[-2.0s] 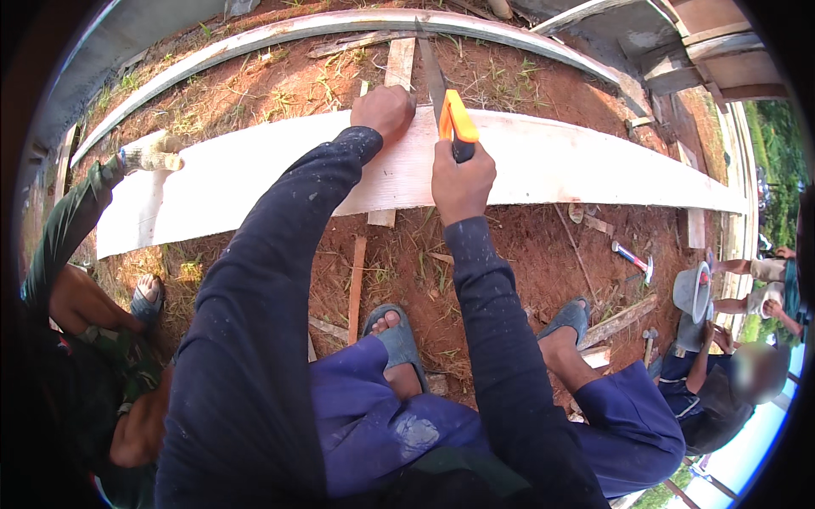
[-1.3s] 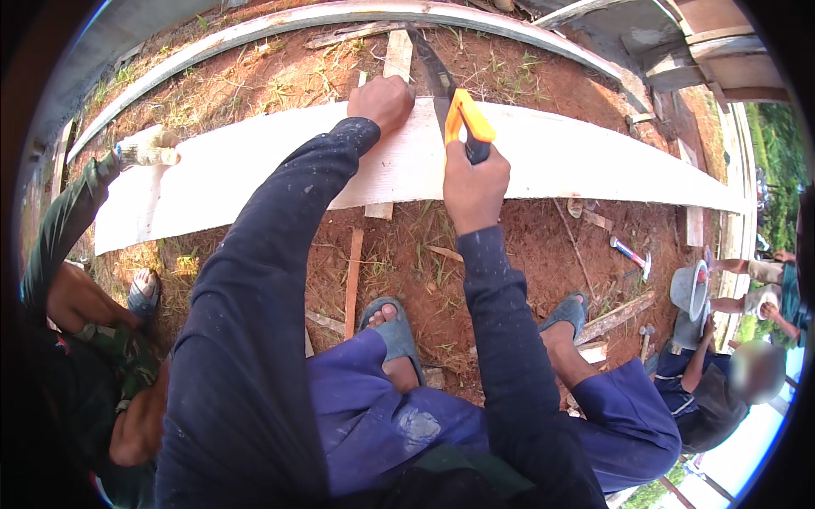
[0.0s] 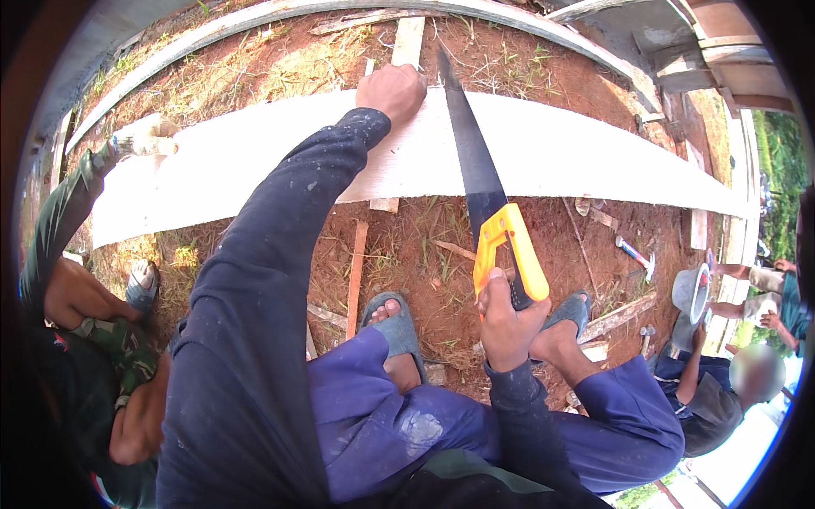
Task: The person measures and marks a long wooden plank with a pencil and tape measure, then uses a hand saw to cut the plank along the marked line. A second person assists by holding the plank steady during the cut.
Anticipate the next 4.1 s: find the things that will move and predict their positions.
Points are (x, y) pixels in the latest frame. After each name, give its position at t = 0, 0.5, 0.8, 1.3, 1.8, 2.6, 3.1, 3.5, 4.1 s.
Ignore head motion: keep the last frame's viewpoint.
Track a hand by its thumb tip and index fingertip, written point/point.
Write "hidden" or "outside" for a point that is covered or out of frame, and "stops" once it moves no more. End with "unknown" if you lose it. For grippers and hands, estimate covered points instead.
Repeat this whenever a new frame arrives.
hand saw with orange handle: (486, 201) (478, 170) (471, 92) (474, 147) (489, 207) (477, 76) (471, 89) (482, 204) (483, 189)
right hand: (497, 254)/(493, 265) (484, 221)/(480, 233) (473, 140)/(472, 150) (486, 199)/(484, 210) (494, 265)/(492, 274) (476, 113)/(476, 124) (470, 135)/(470, 143) (488, 264)/(487, 273) (485, 254)/(488, 258)

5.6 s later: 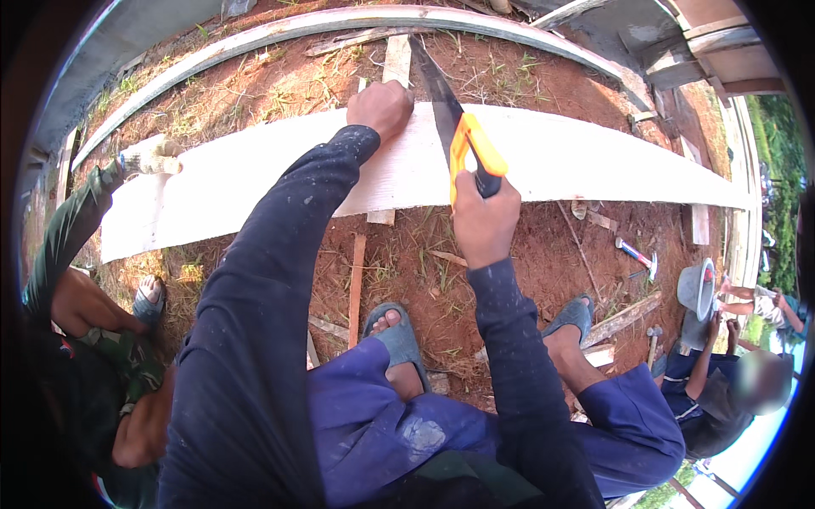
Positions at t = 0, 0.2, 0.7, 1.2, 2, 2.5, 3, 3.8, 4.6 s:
hand saw with orange handle: (455, 130) (480, 244) (471, 216) (456, 141) (480, 249) (473, 221) (455, 131) (482, 265) (461, 151)
right hand: (465, 180)/(466, 190) (484, 315)/(482, 311) (475, 280)/(476, 275) (468, 192)/(467, 199) (481, 318)/(484, 308) (476, 285)/(477, 276) (463, 183)/(464, 190) (487, 344)/(489, 333) (469, 201)/(469, 203)

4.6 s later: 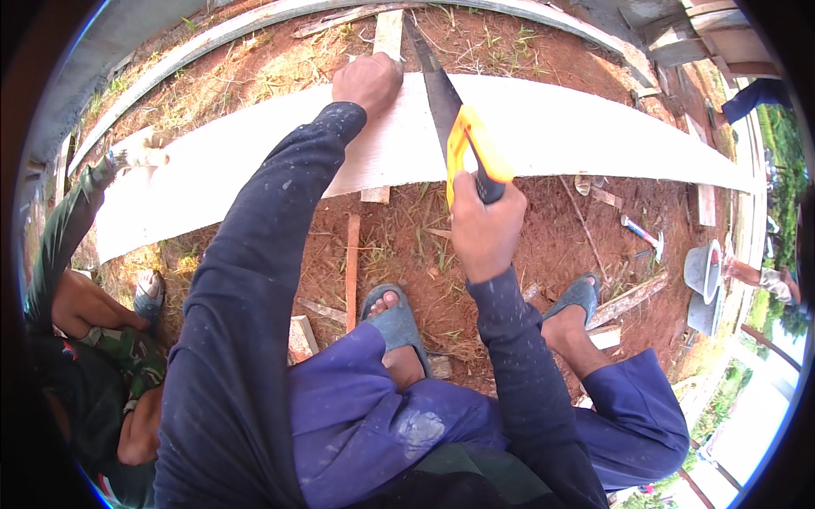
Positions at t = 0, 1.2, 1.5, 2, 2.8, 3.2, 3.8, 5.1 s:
hand saw with orange handle: (452, 122) (466, 193) (451, 95) (458, 82) (455, 133) (456, 116) (465, 190) (471, 208)
left hand: (392, 65)/(380, 75) (390, 65)/(376, 78) (401, 62)/(387, 74) (412, 60)/(393, 67) (391, 60)/(377, 71) (399, 61)/(386, 73) (391, 72)/(375, 80) (393, 70)/(379, 80)
right hand: (462, 173)/(463, 177) (477, 272)/(477, 269) (457, 131)/(457, 142) (463, 110)/(465, 124) (465, 187)/(463, 196) (469, 162)/(468, 180) (480, 268)/(477, 271) (484, 288)/(479, 294)

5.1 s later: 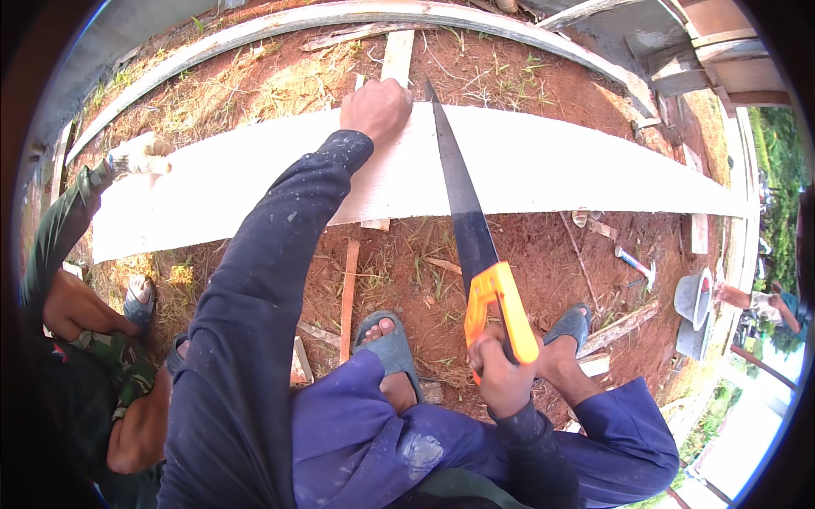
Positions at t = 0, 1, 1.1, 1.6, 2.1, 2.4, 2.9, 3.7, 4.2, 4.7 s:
hand saw with orange handle: (475, 244) (461, 141) (465, 146) (456, 148) (461, 208) (471, 217) (465, 160) (476, 302) (467, 186) (479, 317)
long pale wooden plank: (415, 162) (424, 157) (423, 158) (421, 155) (416, 157) (414, 157) (419, 156) (418, 159) (436, 160) (435, 159)
left hand: (404, 94)/(388, 103) (417, 87)/(400, 95) (416, 91)/(400, 100) (413, 88)/(396, 96) (404, 90)/(388, 98) (400, 88)/(386, 98) (410, 89)/(394, 100) (408, 89)/(393, 99) (438, 108)/(416, 120) (414, 199)/(412, 196)
right hand: (483, 323)/(479, 329) (460, 191)/(458, 212) (467, 205)/(465, 224) (451, 205)/(452, 212) (461, 277)/(464, 271) (478, 291)/(476, 295) (465, 221)/(467, 230) (478, 388)/(482, 355) (463, 252)/(469, 231) (486, 401)/(489, 387)

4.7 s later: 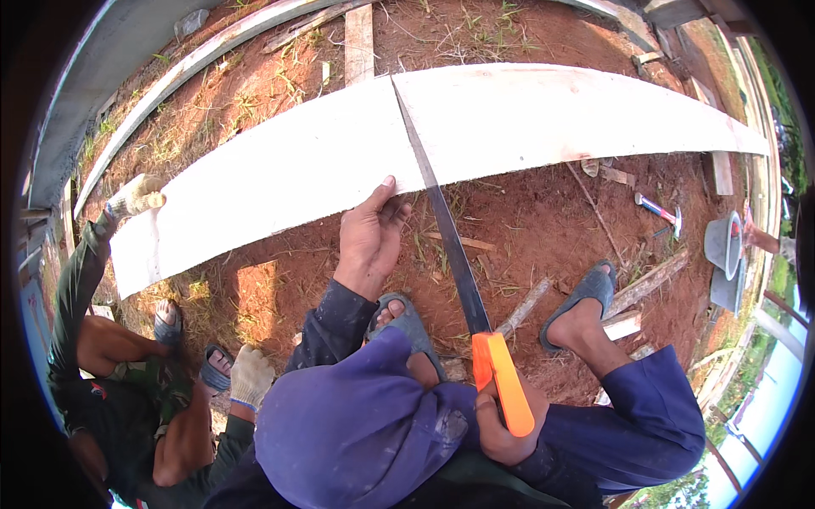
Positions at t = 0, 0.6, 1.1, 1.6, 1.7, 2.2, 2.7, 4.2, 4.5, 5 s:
hand saw with orange handle: (469, 295) (442, 213) (417, 113) (415, 118) (416, 123) (420, 102) (442, 179) (466, 217) (454, 200) (485, 288)
left hand: (387, 179)/(387, 176) (382, 178)/(383, 174) (393, 176)/(398, 176) (396, 173)/(401, 173) (395, 178)/(399, 178) (401, 172)/(404, 171) (397, 181)/(401, 181) stops
right hand: (484, 386)/(486, 371) (458, 307)/(458, 278) (427, 173)/(430, 183) (423, 183)/(423, 185) (430, 195)/(434, 202) (430, 155)/(432, 166) (451, 246)/(449, 244) (482, 299)/(483, 257) (469, 291)/(471, 287) (494, 387)/(490, 379)

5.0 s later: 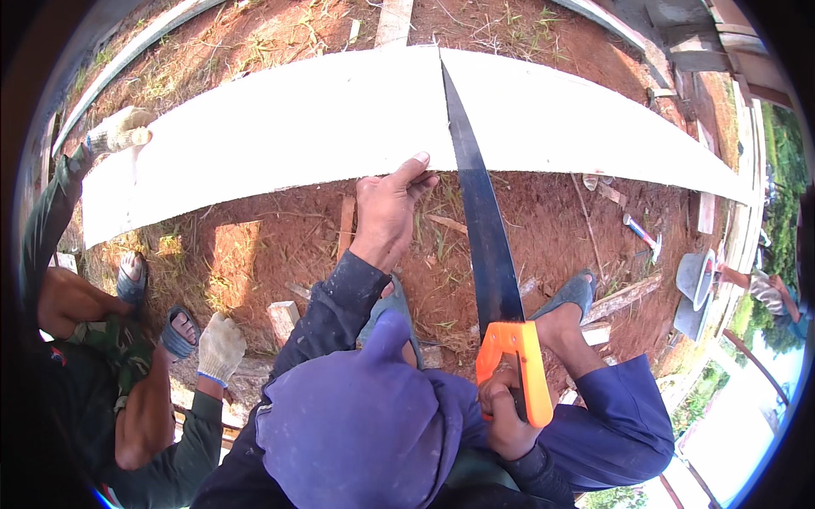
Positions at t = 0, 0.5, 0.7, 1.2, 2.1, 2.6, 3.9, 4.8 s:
hand saw with orange handle: (495, 280) (501, 289) (479, 188) (497, 288) (476, 132) (466, 88) (473, 146) (483, 226)
right hand: (494, 380)/(491, 372) (498, 396)/(494, 394) (478, 269)/(476, 274) (495, 379)/(493, 362) (476, 196)/(475, 205) (461, 143)/(462, 156) (470, 229)/(470, 230) (474, 316)/(471, 309)

